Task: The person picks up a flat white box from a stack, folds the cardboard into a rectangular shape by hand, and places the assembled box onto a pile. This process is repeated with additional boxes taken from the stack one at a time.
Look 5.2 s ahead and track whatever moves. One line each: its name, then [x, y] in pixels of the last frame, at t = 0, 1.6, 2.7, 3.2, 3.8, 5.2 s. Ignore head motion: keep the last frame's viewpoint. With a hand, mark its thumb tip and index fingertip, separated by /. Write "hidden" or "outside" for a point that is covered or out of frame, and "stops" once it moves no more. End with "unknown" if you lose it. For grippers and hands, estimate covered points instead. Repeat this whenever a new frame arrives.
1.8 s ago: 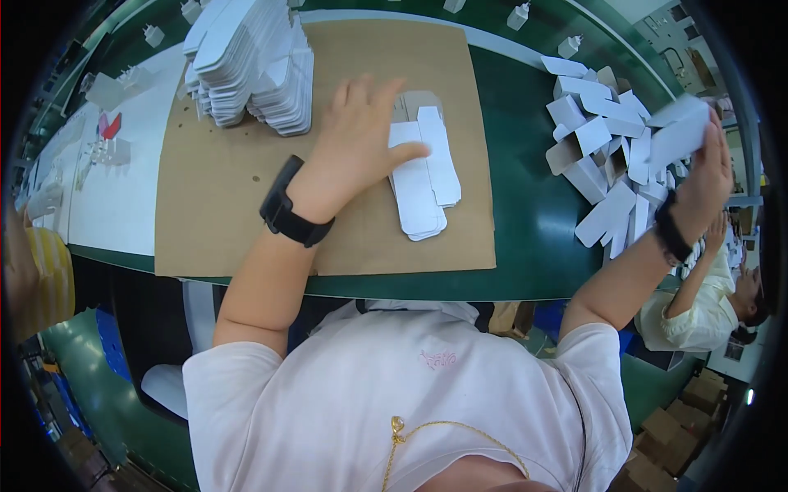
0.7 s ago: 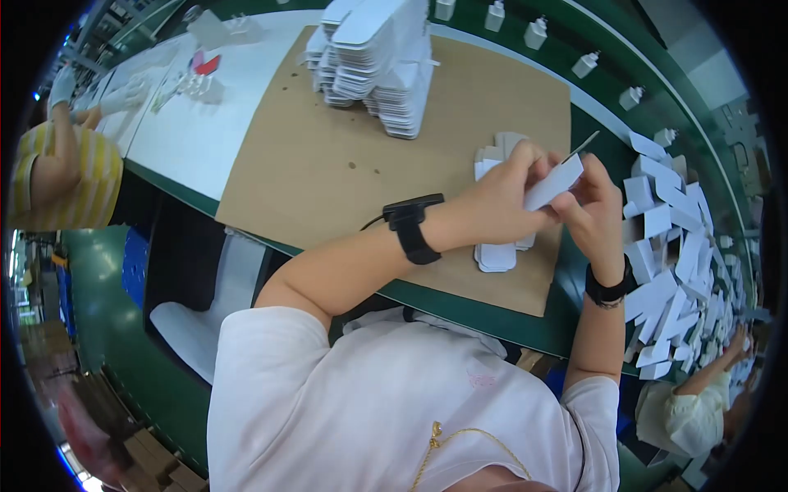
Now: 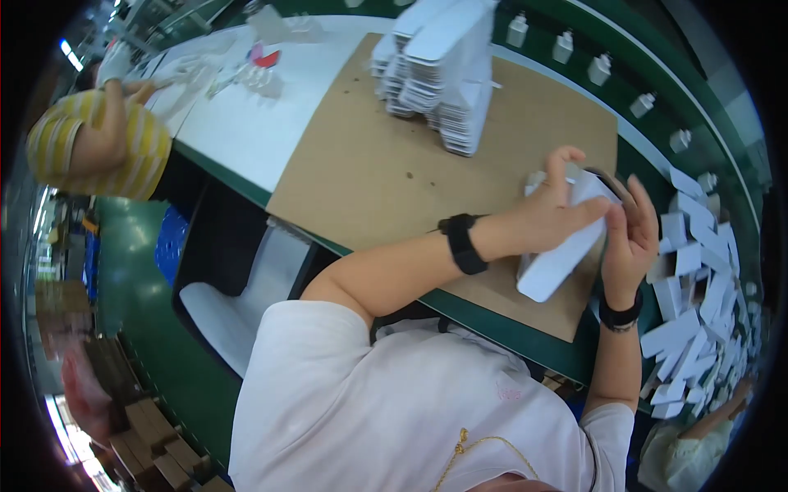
white cardboard box: hidden [576, 212] [570, 237] [574, 234] [730, 259] hidden
white cardboard box: hidden [552, 241] [552, 241] [552, 241] [552, 241] [581, 232]
left hand: [599, 204]/[580, 155] [559, 207]/[548, 148] [589, 210]/[583, 167] [592, 236]/[582, 166] [552, 226]/[558, 158] [600, 255]/[589, 170]
right hand: [614, 207]/[622, 179] [597, 211]/[609, 202] [601, 209]/[598, 204] [618, 207]/[610, 187] [763, 269]/[762, 254] [607, 228]/[617, 217]

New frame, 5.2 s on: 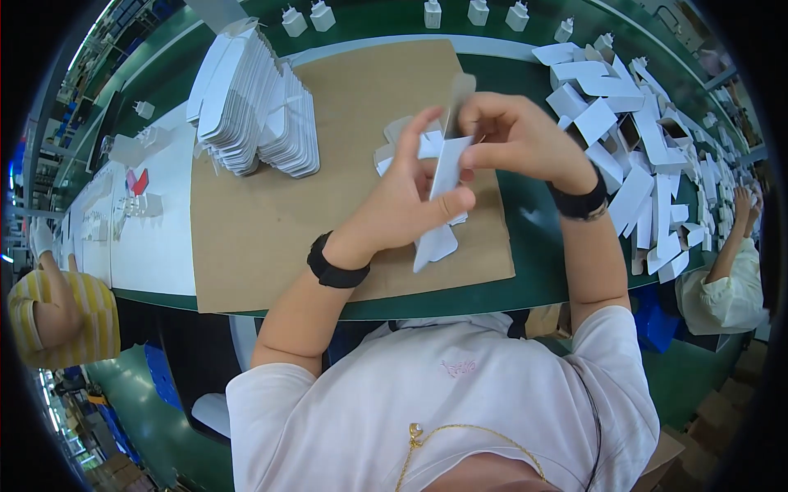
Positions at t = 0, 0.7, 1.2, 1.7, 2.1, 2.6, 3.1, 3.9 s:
white cardboard box: [445, 178] [426, 178] [430, 183] [680, 84] hidden hidden hidden hidden
white cardboard box: hidden hidden hidden [433, 188] [433, 186] [424, 137] [429, 153] [425, 184]
left hand: [470, 191]/[427, 112] [432, 149]/[404, 100] [454, 178]/[412, 108] [427, 185]/[402, 120] [432, 198]/[404, 125] [426, 149]/[412, 147] [456, 173]/[426, 138] [437, 154]/[409, 105]
right hand: [470, 157]/[477, 139] [460, 124]/[443, 111] [465, 128]/[444, 112] [710, 83]/[704, 71] [447, 170]/[445, 145] [452, 135]/[444, 96] [450, 146]/[473, 130] [462, 126]/[442, 110]

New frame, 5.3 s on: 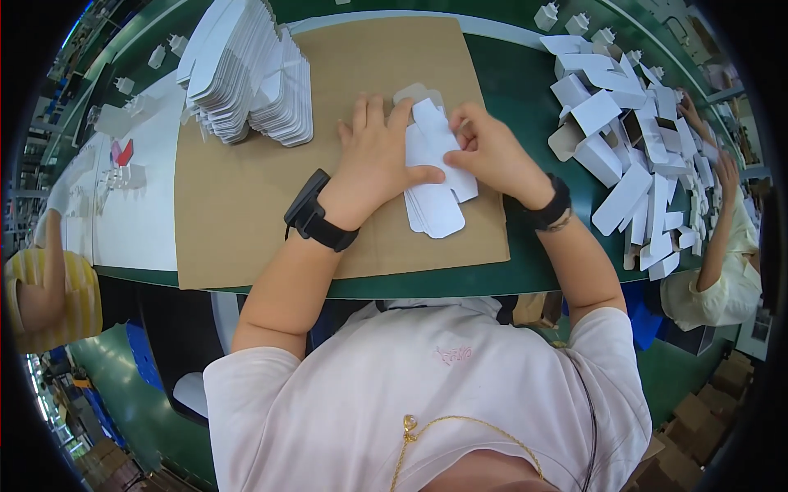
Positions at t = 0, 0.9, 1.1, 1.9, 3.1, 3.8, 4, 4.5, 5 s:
white cardboard box: [433, 162] [431, 112] [423, 137] [428, 148] hidden hidden hidden hidden hidden
white cardboard box: hidden [439, 187] [439, 187] [439, 187] [439, 187] [510, 135] [503, 135] [528, 150] [530, 181]
left hand: [432, 171]/[406, 97] [455, 137]/[417, 79] [445, 120]/[412, 67] [451, 134]/[411, 75] [411, 171]/[382, 123] [422, 141]/[401, 131] [430, 138]/[418, 143] [443, 159]/[444, 154] [469, 181]/[444, 105]
right hand: [453, 153]/[457, 124] [446, 123]/[464, 102] [452, 96]/[453, 77] [466, 108]/[446, 86] [569, 101]/[569, 67] [479, 115]/[483, 88] [475, 121]/[472, 82] [454, 154]/[453, 104] [460, 139]/[475, 134]

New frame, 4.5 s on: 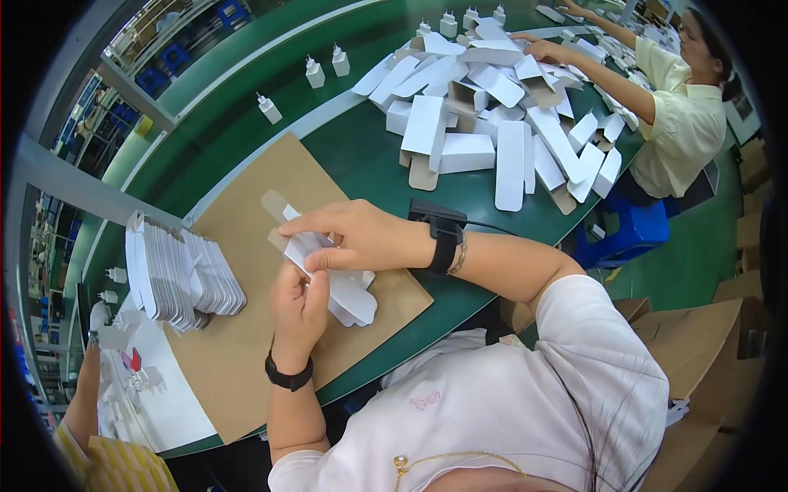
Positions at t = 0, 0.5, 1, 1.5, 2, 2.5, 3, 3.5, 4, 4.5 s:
white cardboard box: [314, 256] [328, 276] [267, 305] [290, 277] [267, 309] [267, 315] [354, 203] hidden hidden hidden
white cardboard box: [345, 305] [345, 305] [345, 305] [345, 305] [345, 305] [345, 305] [345, 305] [314, 265] [297, 250] [295, 281]
left hand: [321, 270]/[321, 265] [353, 270]/[294, 233] [338, 274]/[275, 227] [351, 274]/[293, 227] [305, 259]/[286, 231] [328, 274]/[285, 231] [326, 268]/[283, 233] [327, 275]/[281, 232] [320, 253]/[310, 244] [319, 263]/[271, 229]
right hand: [311, 271]/[292, 233] [310, 256]/[326, 238] [324, 255]/[298, 229] [352, 272]/[353, 245] [317, 242]/[308, 239] [325, 235]/[306, 227] [417, 92]/[401, 81] [328, 243]/[304, 214] [312, 230]/[298, 206] [302, 238]/[304, 224]

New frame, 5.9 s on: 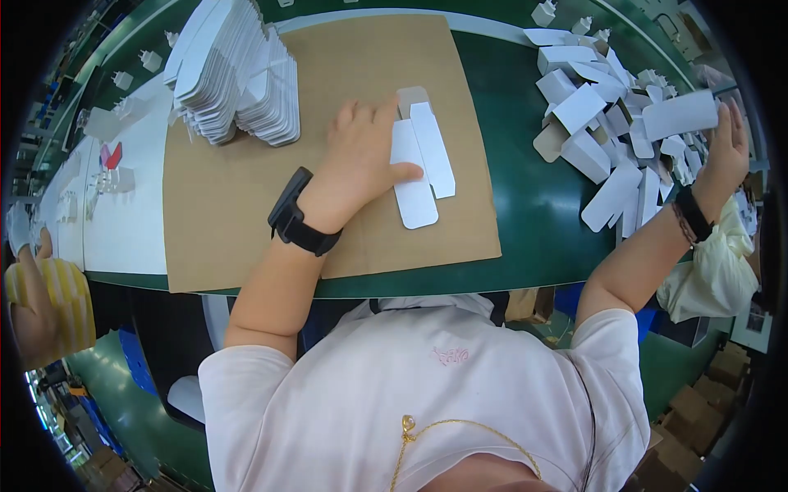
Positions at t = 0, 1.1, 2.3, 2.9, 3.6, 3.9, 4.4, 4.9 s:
white cardboard box: [421, 160] [432, 117] [428, 163] [700, 132] hidden hidden hidden hidden
bundle of flat white boxes: [207, 57] [207, 57] [207, 57] [207, 57] [207, 57] [212, 48] [329, 27] [410, 124]
left hand: [409, 167]/[398, 100] [438, 138]/[412, 141] [441, 145]/[415, 86] [388, 103]/[377, 69] [129, 82]/[132, 90] [174, 38]/[187, 59] [294, 40]/[264, 42] [426, 149]/[353, 83]
right hand: [714, 94]/[711, 81] [450, 111]/[451, 95] [471, 108]/[452, 97] [729, 115]/[718, 105] [455, 61]/[437, 32] [233, 27]/[267, 8] [332, 49]/outside [470, 113]/[467, 71]

